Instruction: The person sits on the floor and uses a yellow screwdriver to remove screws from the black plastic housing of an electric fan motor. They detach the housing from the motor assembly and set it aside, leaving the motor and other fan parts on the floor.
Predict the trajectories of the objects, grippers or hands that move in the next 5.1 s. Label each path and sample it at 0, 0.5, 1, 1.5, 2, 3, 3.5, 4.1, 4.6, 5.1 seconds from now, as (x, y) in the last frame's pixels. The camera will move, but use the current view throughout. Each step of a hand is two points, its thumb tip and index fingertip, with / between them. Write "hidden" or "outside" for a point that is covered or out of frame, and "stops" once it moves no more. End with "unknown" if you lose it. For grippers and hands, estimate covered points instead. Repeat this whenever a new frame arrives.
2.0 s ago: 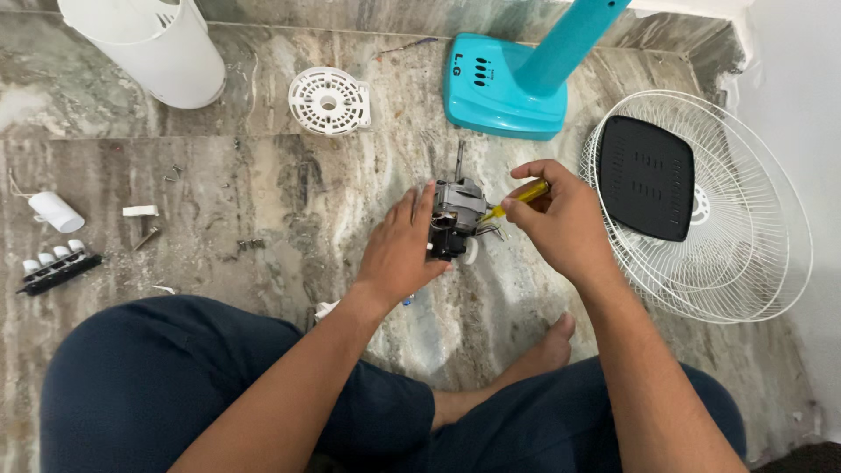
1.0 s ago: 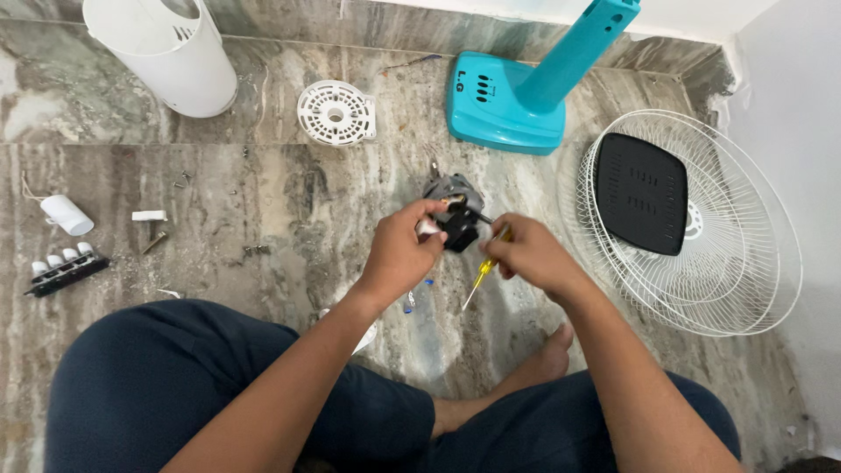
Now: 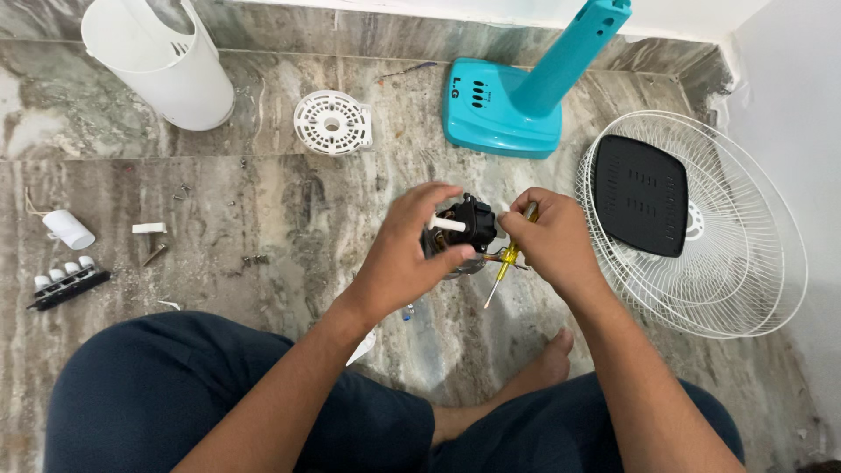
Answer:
fan motor with black plastic housing: (461, 235) (458, 242) (456, 240) (462, 252) (443, 224) (409, 202) (417, 216) (427, 219) (443, 231) (445, 231)
yellow screwdriver: (509, 255) (506, 263) (506, 275) (532, 238) (500, 273) (482, 214) (491, 208) (517, 197) (526, 209) (499, 213)
left hand: (464, 252)/(454, 196) (463, 261)/(466, 194) (451, 271)/(463, 219) (452, 282)/(476, 234) (456, 244)/(433, 185) (406, 211)/(398, 161) (418, 215)/(397, 179) (432, 234)/(417, 191) (449, 255)/(443, 208) (451, 257)/(446, 208)
right hand: (505, 217)/(513, 225) (495, 222)/(507, 231) (490, 241)/(503, 244) (526, 200)/(534, 197) (474, 221)/(475, 240) (482, 219)/(497, 177) (496, 206)/(509, 171) (523, 187)/(544, 156) (534, 191)/(568, 157) (489, 212)/(515, 176)

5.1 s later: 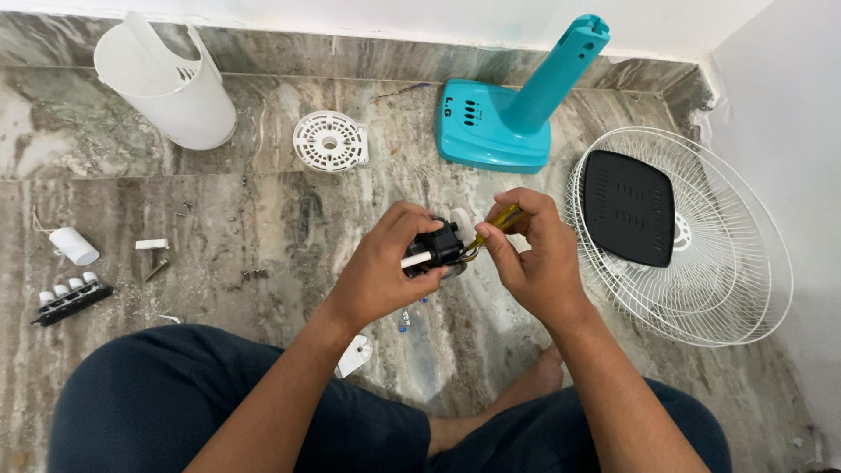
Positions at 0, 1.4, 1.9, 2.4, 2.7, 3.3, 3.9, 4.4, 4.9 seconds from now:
right hand: (480, 229)/(503, 195) (472, 241)/(481, 204) (468, 231)/(478, 192) (479, 224)/(480, 187) (487, 229)/(488, 204) (496, 222)/(495, 202) (495, 227)/(507, 208) (502, 218)/(501, 197) (496, 223)/(497, 201)

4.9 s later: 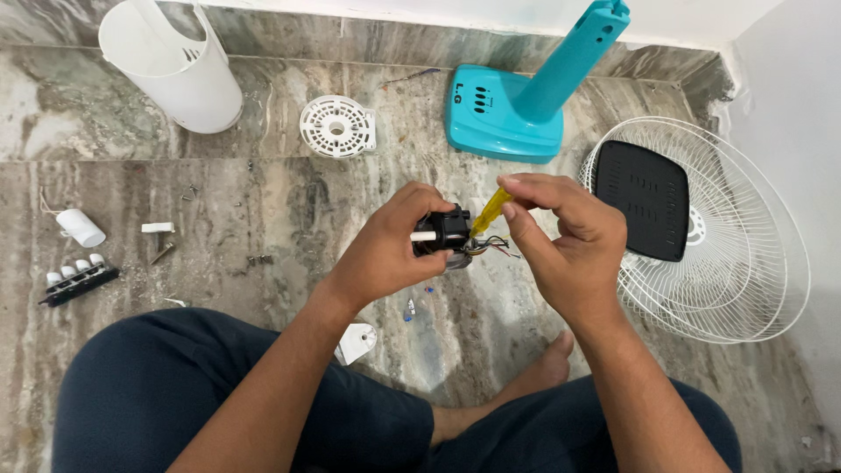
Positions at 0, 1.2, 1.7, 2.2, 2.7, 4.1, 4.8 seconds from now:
yellow screwdriver: (490, 212) (497, 220) (504, 228) (495, 217) stops
right hand: (505, 208)/(507, 185) (518, 210)/(526, 190) (507, 199)/(514, 180) (503, 210)/(520, 185) (496, 219)/(503, 175) (491, 219)/(498, 188) (501, 219)/(505, 176)

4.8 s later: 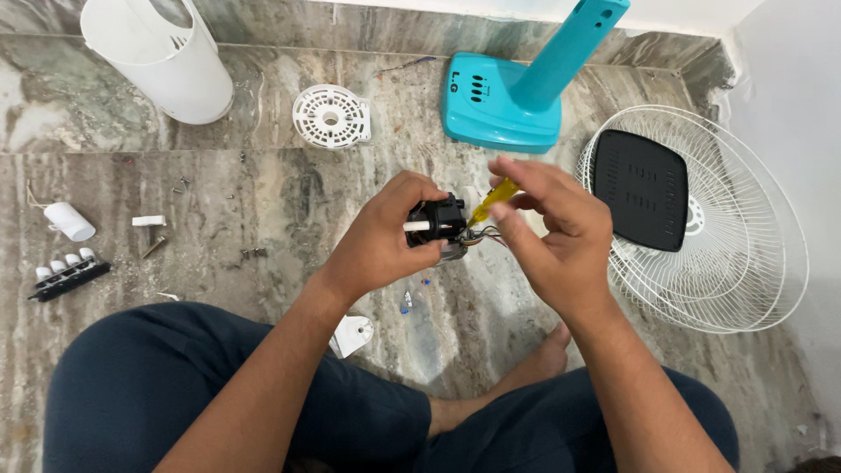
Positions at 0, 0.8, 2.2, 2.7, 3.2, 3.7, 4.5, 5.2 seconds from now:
yellow screwdriver: (488, 205) (487, 205) (484, 204) (486, 207) (487, 208) (488, 212) (490, 212) (508, 187)
left hand: (440, 246)/(439, 200) (440, 249)/(440, 201) (442, 248)/(442, 201) (442, 248)/(442, 202) (440, 248)/(442, 202) (444, 251)/(444, 208) (444, 251)/(444, 207) (446, 263)/(460, 216)
right hand: (500, 210)/(504, 165) (501, 206)/(504, 171) (493, 213)/(499, 176) (497, 215)/(503, 185) (493, 216)/(501, 184) (497, 206)/(499, 178) (498, 206)/(503, 178) (537, 185)/(551, 160)

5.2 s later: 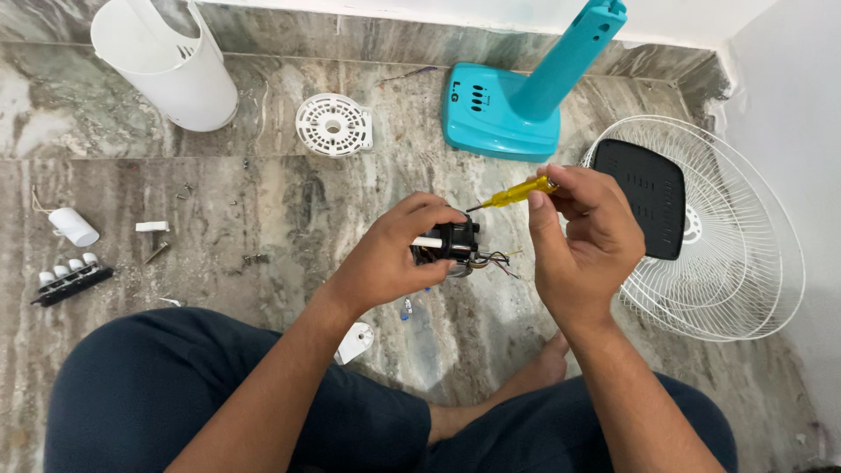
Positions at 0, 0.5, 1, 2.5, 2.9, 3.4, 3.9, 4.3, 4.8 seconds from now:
fan motor with black plastic housing: (452, 246) (442, 226) (439, 226) (445, 231) (449, 235) (453, 251) (449, 246) (447, 241) (437, 239)
yellow screwdriver: (510, 196) (505, 237) (490, 235) hidden (537, 194) (528, 197) (505, 202) stops
left hand: (448, 269)/(462, 223) (438, 244)/(439, 197) (443, 243)/(438, 194) (448, 249)/(443, 200) (450, 256)/(449, 210) (441, 274)/(464, 227) (437, 251)/(464, 211) (450, 258)/(456, 211) (428, 227)/(441, 207)
right hand: (539, 194)/(552, 170) (475, 246)/(482, 234) (459, 237)/(461, 227) (548, 208)/(538, 197) (588, 151)/(576, 166) (567, 168)/(565, 155) (522, 177)/(519, 168) stops

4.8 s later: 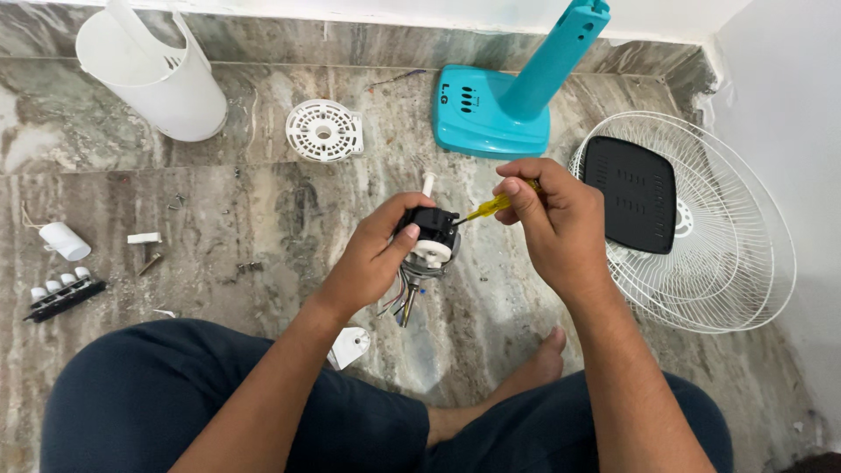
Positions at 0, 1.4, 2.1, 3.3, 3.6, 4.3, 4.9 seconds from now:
yellow screwdriver: (494, 205) (486, 215) (480, 206) stops
right hand: (507, 181)/(502, 172) (482, 200)/(486, 181) (483, 196)/(495, 178) (484, 197)/(488, 178) (490, 201)/(483, 174) (499, 195)/(504, 180) (499, 194)/(499, 173)

